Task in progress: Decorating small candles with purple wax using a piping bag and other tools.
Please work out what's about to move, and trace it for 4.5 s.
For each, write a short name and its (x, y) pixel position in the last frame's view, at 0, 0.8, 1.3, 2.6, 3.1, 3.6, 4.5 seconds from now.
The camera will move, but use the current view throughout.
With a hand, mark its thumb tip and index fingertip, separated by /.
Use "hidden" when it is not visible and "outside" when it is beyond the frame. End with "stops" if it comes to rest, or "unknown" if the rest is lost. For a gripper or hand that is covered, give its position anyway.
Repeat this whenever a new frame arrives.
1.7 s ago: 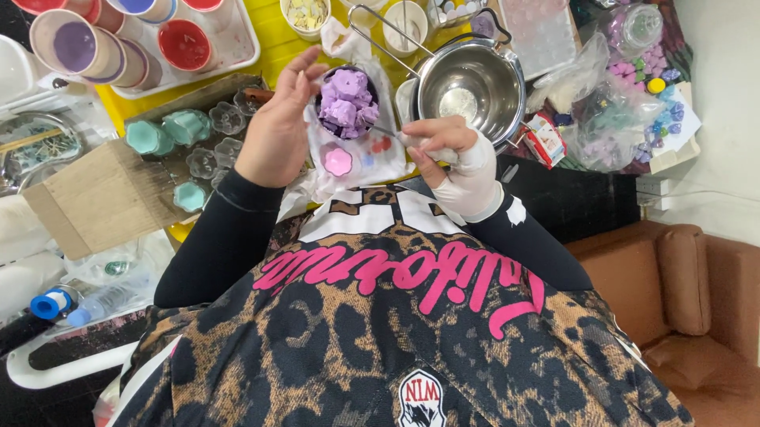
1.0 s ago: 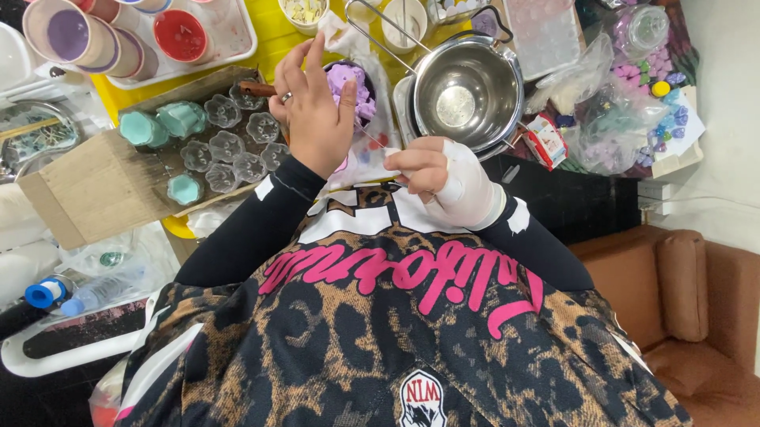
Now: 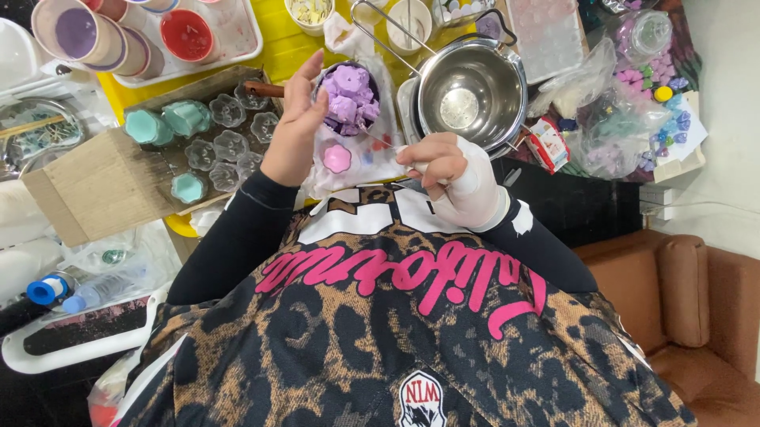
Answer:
palette knife with white wrapped handle: (408, 154) (409, 157) (407, 149) (418, 146) (425, 130) (425, 123) (450, 114)
left hand: (330, 96)/(317, 52) (355, 111)/(318, 64) (344, 101)/(301, 54) (355, 108)/(314, 63) (269, 90)/(355, 87) (328, 140)/(353, 102) (264, 108)/(334, 108)
right hand: (414, 169)/(432, 175) (412, 164)/(432, 170) (416, 159)/(431, 165) (427, 156)/(444, 164) (419, 136)/(442, 133) (420, 132)/(441, 133) (452, 123)/(487, 109)

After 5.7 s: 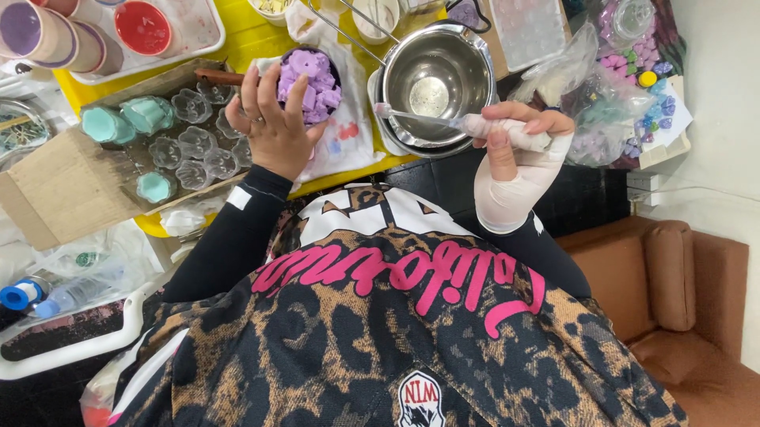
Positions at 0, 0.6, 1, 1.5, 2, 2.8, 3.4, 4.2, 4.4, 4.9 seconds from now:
palette knife with white wrapped handle: (471, 125) (490, 124) (493, 129) (486, 133) (491, 134) (487, 134) (482, 133) stops
left hand: (321, 123)/(300, 82) (349, 139)/(348, 123) (351, 134)/(340, 89) (353, 125)/(337, 80) (354, 125)/(333, 76) (360, 119)/(332, 74) (359, 141)/(341, 98) (369, 144)/(360, 108) (367, 142)/(356, 116) (376, 144)/(358, 99)
right hand: (497, 132)/(529, 129) (515, 130)/(552, 126) (518, 138)/(556, 133) (509, 139)/(542, 138) (515, 141)/(548, 140) (511, 138)/(545, 133) (505, 138)/(540, 131) (501, 139)/(536, 134) (499, 137)/(533, 132) (499, 143)/(532, 138)

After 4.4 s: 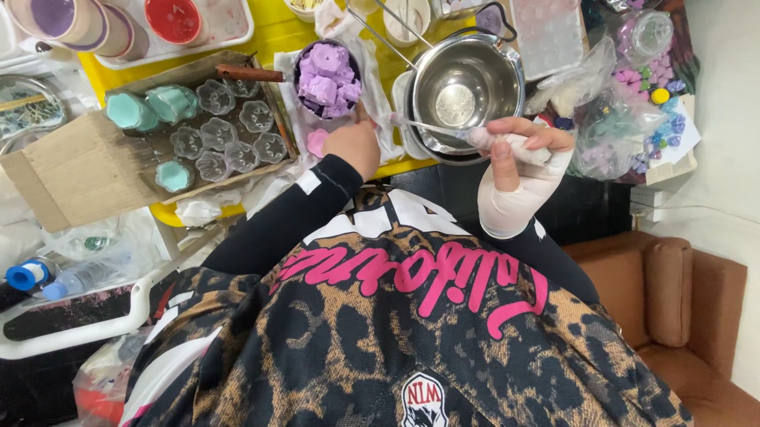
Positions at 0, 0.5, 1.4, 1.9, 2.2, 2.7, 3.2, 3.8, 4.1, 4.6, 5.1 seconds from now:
palette knife with white wrapped handle: (479, 138) (478, 141) (480, 137) (457, 142) (455, 144) (451, 148) (451, 148) (449, 149) (448, 149) (448, 142) (429, 143)
left hand: (368, 142)/(359, 115) (377, 144)/(361, 98) (336, 114)/(350, 114) (332, 87)/(328, 84) (322, 90)/(323, 89) (325, 87)/(323, 88) (322, 82)/(327, 75) (319, 74)/(336, 73) (314, 91)/(328, 92) (255, 22)/(325, 51) (313, 136)/(292, 83)
right hand: (498, 143)/(532, 140) (498, 148)/(531, 146) (500, 143)/(535, 142) (475, 149)/(507, 146) (473, 151)/(505, 149) (470, 156)/(501, 151) (468, 156)/(500, 154) (468, 158)/(500, 154) (466, 157)/(497, 153) (463, 151)/(493, 148) (444, 151)/(472, 145)

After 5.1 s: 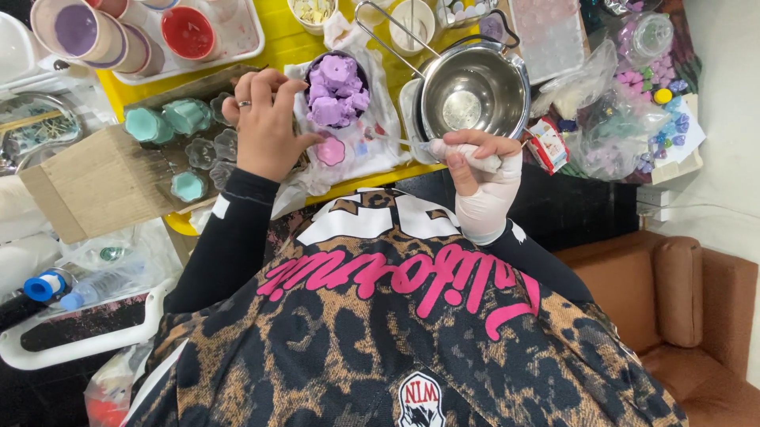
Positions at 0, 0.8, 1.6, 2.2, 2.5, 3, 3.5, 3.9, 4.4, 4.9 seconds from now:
palette knife with white wrapped handle: (437, 148) (447, 152) (440, 144) (452, 146) (458, 147) (472, 144) (455, 142) (444, 143) stops
small pink flower-shaped candle: (330, 151) (330, 151) (330, 151) (342, 145) (338, 146) (379, 148) (368, 149) stops
left hand: (322, 144)/(301, 92) (335, 109)/(318, 42) (348, 159)/(316, 131) (356, 164)/(333, 120) (353, 162)/(330, 121) (388, 168)/(381, 134) (315, 159)/(304, 149) (318, 139)/(312, 134) (312, 138)/(314, 135) (318, 127)/(307, 122)
right hand: (452, 157)/(479, 150) (464, 164)/(492, 157) (455, 154)/(484, 149) (468, 156)/(497, 153) (474, 158)/(505, 155) (486, 154)/(519, 155) (471, 150)/(504, 148) (461, 152)/(493, 147) stops

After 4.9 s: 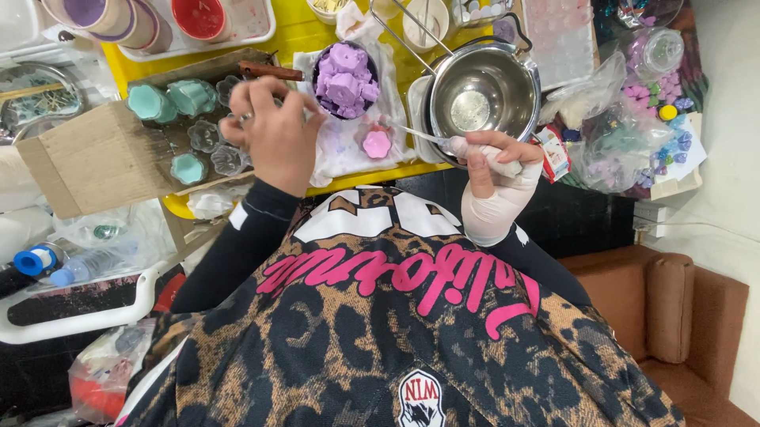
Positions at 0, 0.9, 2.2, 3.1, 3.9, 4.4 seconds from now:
left hand: (325, 120)/(315, 114) (319, 135)/(313, 123) (321, 123)/(319, 122) (333, 89)/(321, 87) (331, 76)/(343, 65) (350, 77)/(344, 74)

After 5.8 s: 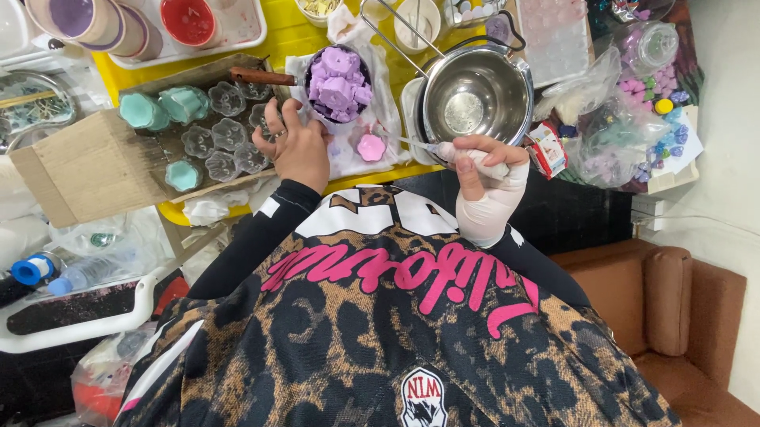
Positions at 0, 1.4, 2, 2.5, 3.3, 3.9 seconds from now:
palette knife with white wrapped handle: (445, 151) (438, 144) (411, 140) (402, 146) (386, 139) (385, 144)
left hand: (326, 134)/(321, 135) (339, 87)/(339, 86) (335, 106)/(327, 85) (337, 120)/(333, 102) (337, 126)/(334, 106) (357, 117)/(353, 98)
right hand: (461, 161)/(489, 157) (446, 160)/(476, 153) (402, 148)/(412, 143) (395, 146)/(396, 137) (387, 161)/(389, 137) (431, 186)/(439, 174)

